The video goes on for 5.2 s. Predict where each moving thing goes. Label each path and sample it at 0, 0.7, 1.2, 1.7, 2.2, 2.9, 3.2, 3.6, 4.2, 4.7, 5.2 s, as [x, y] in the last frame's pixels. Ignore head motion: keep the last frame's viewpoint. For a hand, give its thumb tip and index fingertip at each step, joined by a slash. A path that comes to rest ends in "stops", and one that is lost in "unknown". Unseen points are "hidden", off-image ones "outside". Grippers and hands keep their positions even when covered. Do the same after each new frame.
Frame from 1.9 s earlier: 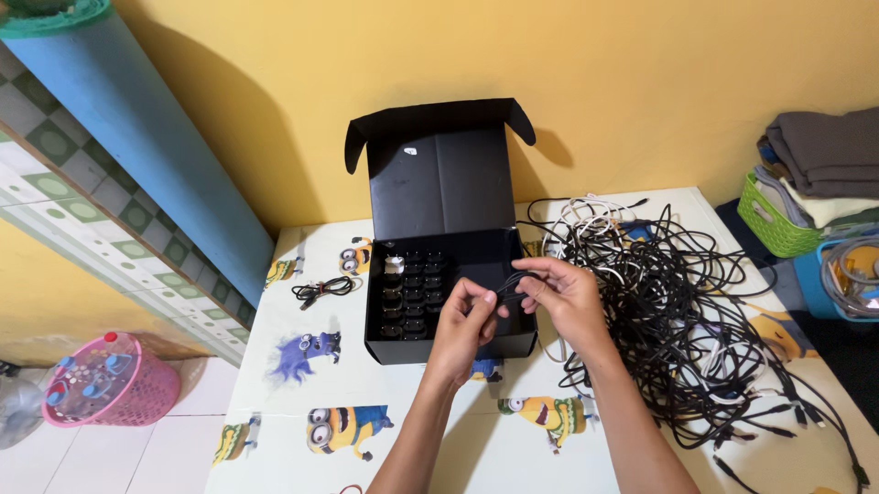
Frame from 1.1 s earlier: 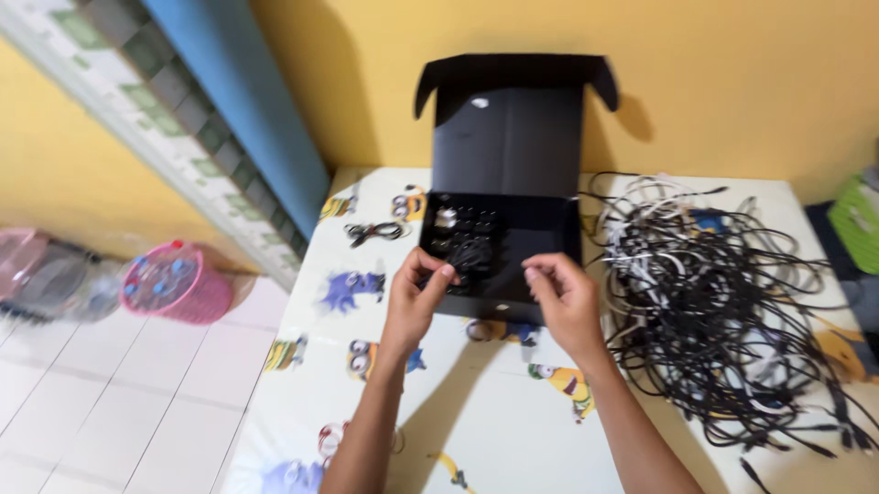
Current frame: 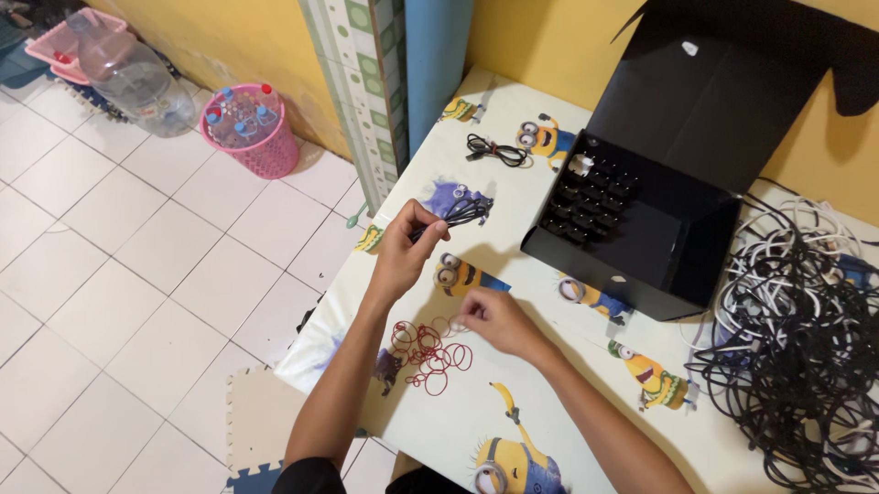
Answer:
coiled black cable: [450, 218] [597, 239] [704, 255] [704, 249] [701, 245] [703, 240] [702, 239] [704, 244] [717, 247] [730, 280] [725, 272]
red rubber band: [455, 324] [621, 293] [732, 291] [740, 285] [755, 281] [735, 281] [771, 278] [765, 274] [776, 278] [765, 291] [716, 277]
left hand: [443, 223]/[434, 229] [583, 242]/[572, 246] [695, 259]/[681, 263] [690, 253]/[676, 257] [686, 248]/[672, 252] [692, 244]/[675, 250] [689, 243]/[672, 248] [692, 248]/[675, 253] [702, 249]/[682, 254] [710, 280]/[692, 279] [719, 273]/[707, 272]
right hand: [458, 322]/[467, 318] [626, 294]/[635, 289] [744, 292]/[753, 286] [747, 286]/[747, 280] [756, 288]/[768, 277] [749, 282]/[744, 277] [776, 284]/[780, 274] [775, 285]/[780, 268] [801, 282]/[791, 287] [739, 310]/[769, 258] [709, 296]/[721, 275]

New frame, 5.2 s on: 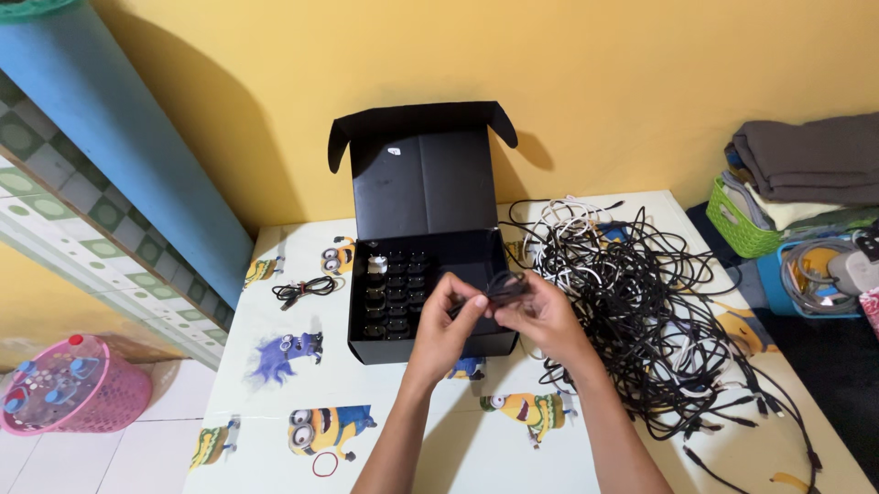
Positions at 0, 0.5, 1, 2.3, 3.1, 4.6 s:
coiled black cable: [493, 292] [469, 276] [493, 306] [483, 282] [487, 294] [485, 283]
red rubber band: [496, 298] [476, 301] [490, 304] [484, 292] [491, 294] [485, 285]
left hand: [483, 297]/[476, 301] [453, 280]/[459, 275] [481, 301]/[485, 299] [483, 298]/[474, 276] [496, 311]/[479, 279] [462, 285]/[462, 260]
right hand: [499, 315]/[500, 294] [495, 329]/[502, 337] [529, 270]/[531, 299] [501, 307]/[492, 295] [523, 284]/[520, 277] [521, 281]/[516, 268]

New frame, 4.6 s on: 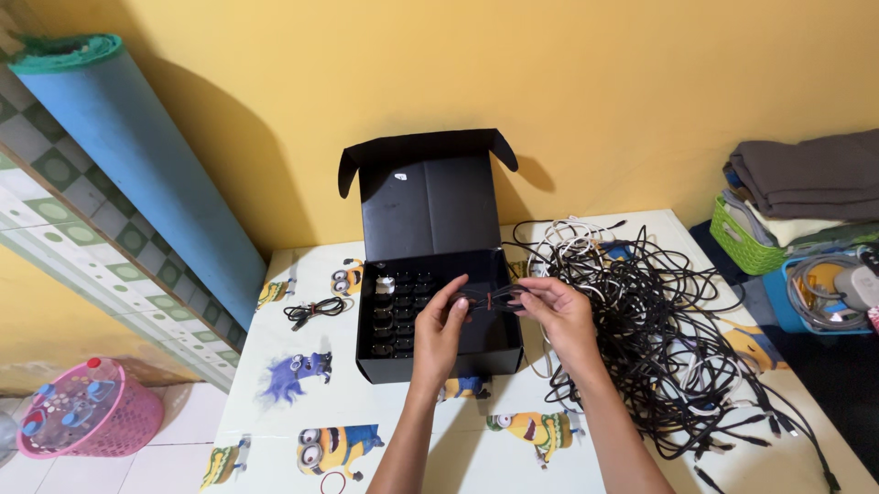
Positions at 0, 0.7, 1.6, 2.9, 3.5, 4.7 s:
coiled black cable: [489, 298] [485, 308] [318, 314] [322, 336] [315, 336] [323, 330]
red rubber band: [489, 299] [485, 308] hidden [319, 337] [313, 336] hidden
left hand: [467, 300]/[466, 276] [461, 311]/[455, 282] [297, 311]/[291, 308] [313, 353]/[301, 325] [304, 347]/[283, 321] [297, 334]/[309, 323]
right hand: [525, 295]/[519, 283] [519, 311]/[514, 295] [354, 294]/[346, 295] [349, 318]/[355, 317] [357, 331]/[360, 327] [337, 321]/[340, 312]

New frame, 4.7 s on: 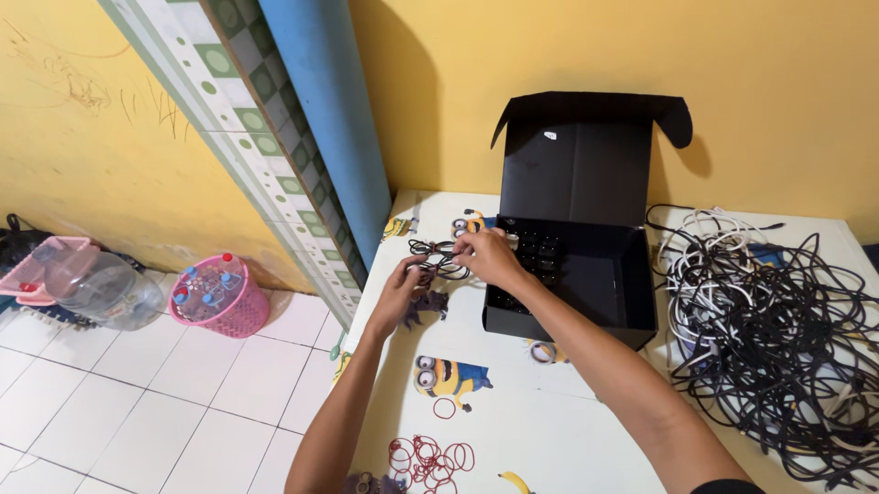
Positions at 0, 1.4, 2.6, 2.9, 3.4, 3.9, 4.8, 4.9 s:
coiled black cable: [439, 269] [579, 269] [626, 277] [637, 277] [639, 277] [641, 265] [625, 253] [624, 254]
red rubber band: hidden [578, 268] [624, 278] [636, 275] [636, 276] [638, 269] [627, 274] [618, 267]
left hand: [416, 267]/[427, 260] [553, 259]/[571, 260] [617, 278]/[616, 274] [639, 285]/[636, 268] [637, 281]/[631, 273] [630, 275]/[629, 265] [612, 261]/[608, 257] [608, 259]/[604, 256]
right hand: [455, 263]/[458, 255] [600, 271]/[597, 251] [658, 279]/[651, 262] [670, 272]/[662, 266] [673, 269]/[663, 262] [643, 275]/[655, 268] [641, 287]/[642, 289] [623, 298]/[621, 293]

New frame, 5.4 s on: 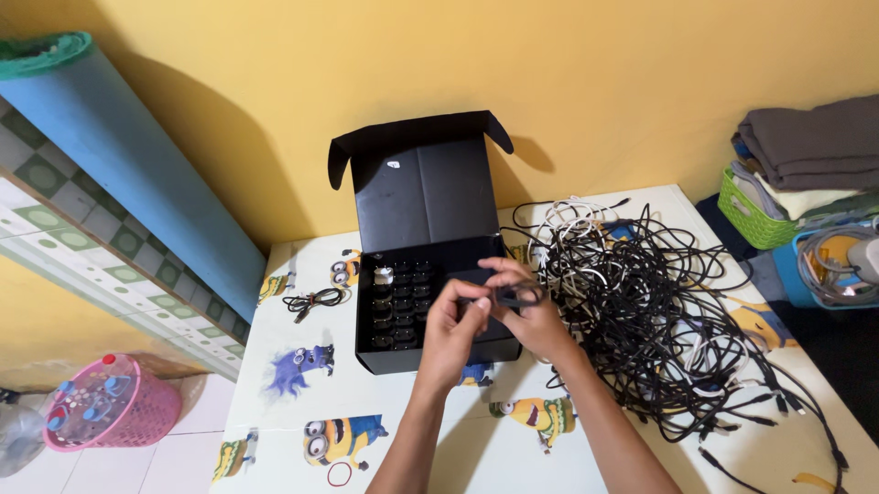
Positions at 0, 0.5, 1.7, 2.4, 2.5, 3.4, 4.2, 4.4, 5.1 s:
coiled black cable: [500, 295] [509, 313] [477, 294] [488, 295] [491, 296] [485, 291] [371, 309] [320, 306] [312, 307]
red rubber band: [494, 295] [504, 314] [474, 292] hidden hidden [483, 292] [372, 308] [322, 305] hidden
left hand: [485, 301]/[486, 299] [498, 316]/[495, 313] [462, 293]/[460, 276] [462, 306]/[478, 298] [464, 309]/[483, 298] [465, 290]/[474, 286] [341, 313]/[350, 301] [289, 312]/[292, 295] [311, 325]/[288, 297]
right hand: [485, 305]/[489, 287] [496, 316]/[489, 272] [537, 274]/[500, 283] [522, 284]/[508, 287] [518, 293]/[504, 296] [517, 287]/[515, 271] [403, 298]/[399, 288] [352, 296]/[353, 285] [353, 296]/[348, 293]

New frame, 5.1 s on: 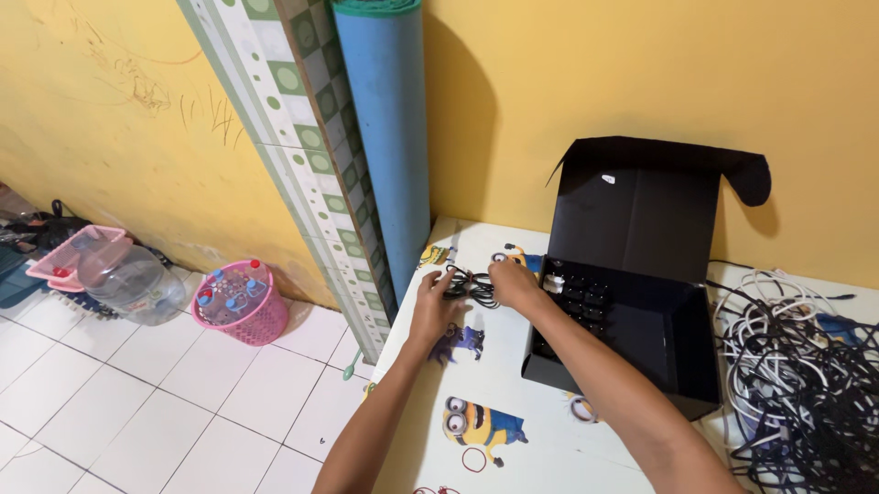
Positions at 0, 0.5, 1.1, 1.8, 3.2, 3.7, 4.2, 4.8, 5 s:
coiled black cable: [468, 288] [477, 290] [484, 291] [497, 292] stops
white cable: hidden hidden hidden hidden [802, 406] [812, 392] [768, 388] [782, 400] [788, 401]
left hand: [463, 304]/[452, 270] [466, 297]/[471, 280] [472, 303]/[476, 286] [636, 358]/[642, 348] [780, 469]/[779, 456] [801, 421]/[807, 405] [739, 410]/[730, 393] [722, 385]/[721, 384] [747, 396]/[748, 393]
right hand: [504, 291]/[498, 286] [511, 312]/[513, 316] [564, 330]/[564, 309] [777, 418]/[775, 405] [846, 435]/[862, 435] [874, 406]/[873, 408] [805, 413]/[812, 392] [847, 420]/[842, 410] [849, 420]/[843, 411]

